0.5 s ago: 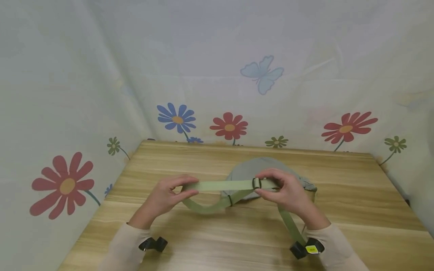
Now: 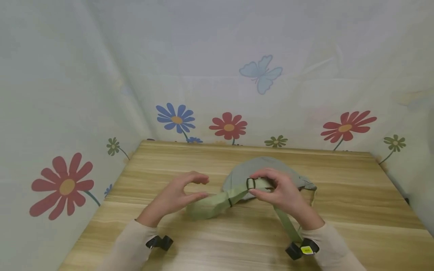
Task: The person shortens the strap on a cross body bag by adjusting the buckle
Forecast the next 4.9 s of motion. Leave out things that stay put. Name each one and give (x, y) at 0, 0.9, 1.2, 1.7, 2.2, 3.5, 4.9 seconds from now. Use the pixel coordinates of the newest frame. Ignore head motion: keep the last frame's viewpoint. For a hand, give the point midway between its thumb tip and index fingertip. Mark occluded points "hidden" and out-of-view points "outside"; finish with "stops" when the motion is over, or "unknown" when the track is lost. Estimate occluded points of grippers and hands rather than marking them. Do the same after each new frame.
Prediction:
left hand: (205, 186) (233, 187) (233, 185) (232, 182) (234, 185) (228, 183) (227, 185)

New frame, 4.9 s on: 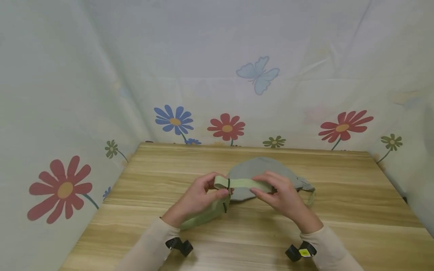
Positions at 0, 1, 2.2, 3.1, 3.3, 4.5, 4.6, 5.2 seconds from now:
left hand: (225, 186) (233, 186) (229, 185) (229, 185) (231, 184) (235, 191) (235, 191) (230, 192)

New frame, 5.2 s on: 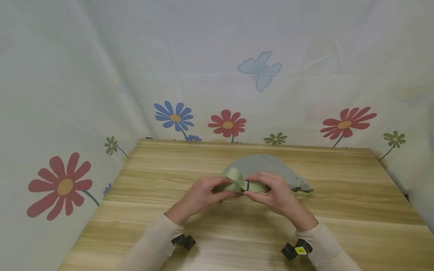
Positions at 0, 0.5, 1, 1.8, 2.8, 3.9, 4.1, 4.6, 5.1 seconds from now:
left hand: (231, 189) (206, 192) (185, 196) (234, 187) (234, 182) stops
right hand: (240, 187) (246, 183) (250, 182) (237, 182) (243, 183) (241, 183) (241, 183) (240, 186) (238, 187)

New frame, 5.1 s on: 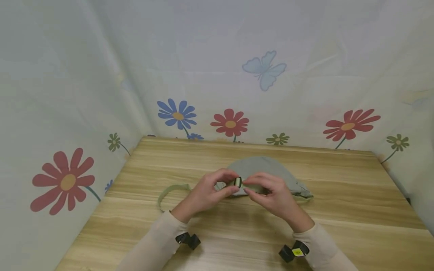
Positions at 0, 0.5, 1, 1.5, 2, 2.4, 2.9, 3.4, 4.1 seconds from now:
right hand: (240, 187) (240, 186) (240, 189) (245, 186) (240, 185) (244, 183) (249, 183) (246, 183) (238, 184)

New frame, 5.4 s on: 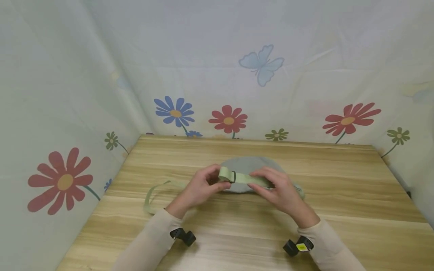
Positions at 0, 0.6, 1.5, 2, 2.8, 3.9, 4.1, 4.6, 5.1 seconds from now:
left hand: (225, 179) (234, 181) (235, 184) (236, 184) (223, 182) (197, 182) (194, 184) (194, 183) (221, 182)

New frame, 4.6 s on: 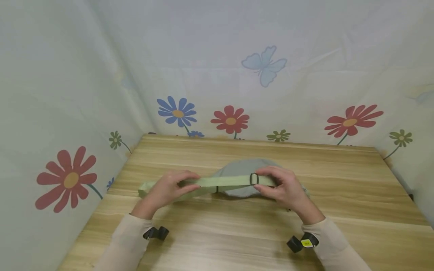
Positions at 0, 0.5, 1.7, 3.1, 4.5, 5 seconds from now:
left hand: (196, 183) (222, 182) (239, 176) (237, 174) (241, 181) (241, 185)

